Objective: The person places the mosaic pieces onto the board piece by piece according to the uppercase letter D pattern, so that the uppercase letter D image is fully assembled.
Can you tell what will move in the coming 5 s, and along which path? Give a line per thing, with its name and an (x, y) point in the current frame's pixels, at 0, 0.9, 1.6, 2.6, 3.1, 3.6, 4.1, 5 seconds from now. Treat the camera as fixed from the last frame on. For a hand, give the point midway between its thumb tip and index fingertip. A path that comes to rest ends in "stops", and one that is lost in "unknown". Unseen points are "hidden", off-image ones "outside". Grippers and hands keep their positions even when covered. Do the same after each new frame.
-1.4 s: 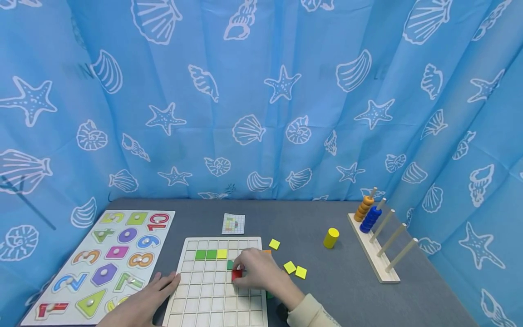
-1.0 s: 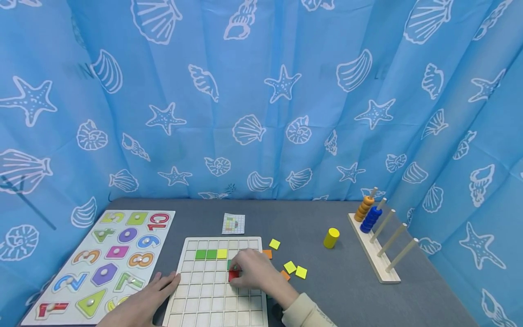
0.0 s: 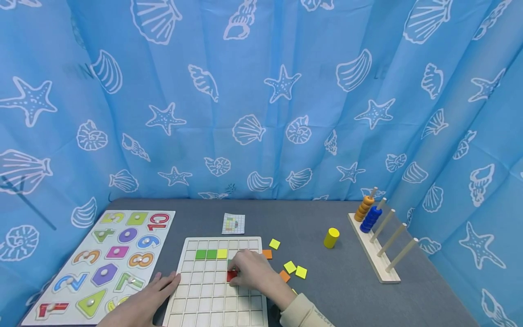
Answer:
green quarter-circle tile: hidden hidden (271, 290) (272, 292) (274, 293) (270, 288) (252, 287) (231, 288)
right hand: (235, 283) (243, 284) (269, 295) (271, 298) (272, 299) (269, 294) (251, 291) (230, 295)

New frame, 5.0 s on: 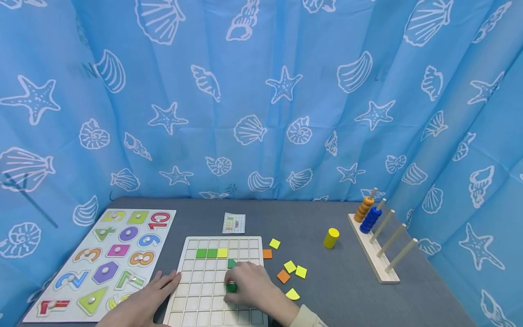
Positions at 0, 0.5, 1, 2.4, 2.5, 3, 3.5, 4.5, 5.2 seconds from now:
yellow quarter-circle tile: (293, 294) (293, 294) (293, 294) (291, 292) (291, 292) (289, 296) (288, 294) (270, 296) (229, 302)
right hand: (230, 294) (232, 292) (232, 293) (294, 294) (295, 296) (291, 300) (288, 300) (268, 301) (228, 309)

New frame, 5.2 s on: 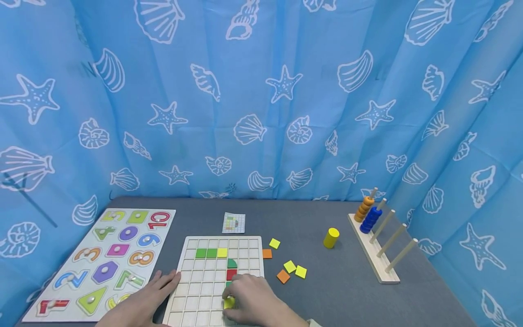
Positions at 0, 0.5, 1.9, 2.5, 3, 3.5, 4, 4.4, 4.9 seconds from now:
yellow quarter-circle tile: (229, 302) (216, 301) stops
orange square tile: (283, 276) (283, 276) (283, 276) (283, 277) (283, 278) (281, 283) (279, 286) (278, 287) (261, 283)
right hand: (228, 309) (218, 310) (224, 298) (270, 285) (283, 284) (279, 289) (279, 291) (277, 291) (261, 287)

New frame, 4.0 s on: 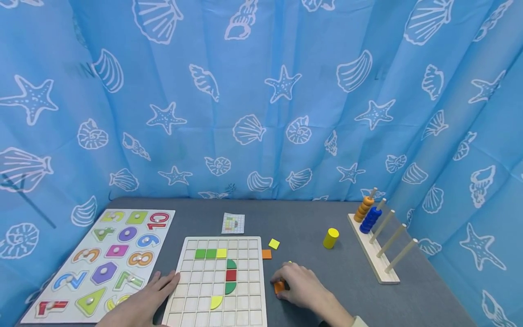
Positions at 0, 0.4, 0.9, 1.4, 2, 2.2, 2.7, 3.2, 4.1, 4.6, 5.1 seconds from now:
orange square tile: (279, 286) (277, 287) (261, 284) (227, 291) (205, 300) (203, 303) stops
right hand: (279, 292) (277, 292) (260, 288) (228, 296) (206, 304) (203, 308) (205, 308) (207, 299) (258, 257) (268, 257) (269, 266)

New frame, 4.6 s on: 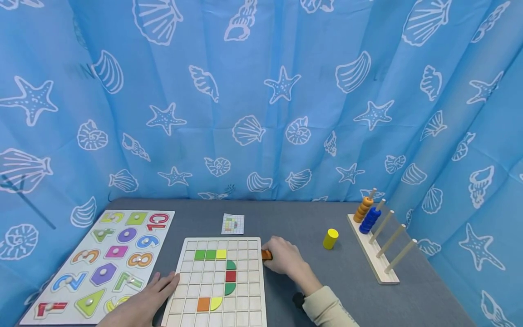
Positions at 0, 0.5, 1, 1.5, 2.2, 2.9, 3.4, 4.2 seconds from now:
orange square tile: (266, 254) (269, 261) (269, 264) (256, 266) (208, 293) (189, 303) stops
right hand: (267, 258) (269, 267) (269, 267) (255, 270) (206, 298) (189, 307) (194, 308) (222, 289)

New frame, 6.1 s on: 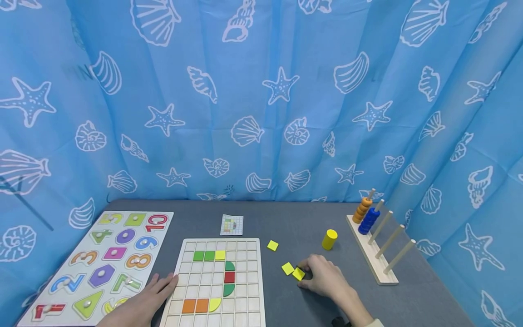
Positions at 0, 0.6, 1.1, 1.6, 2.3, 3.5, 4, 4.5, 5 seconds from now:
yellow square tile: (298, 273) (299, 273) (296, 273) (275, 272) (231, 279) (192, 292) stops
right hand: (303, 278) (300, 277) (297, 276) (275, 276) (232, 283) (193, 296) stops

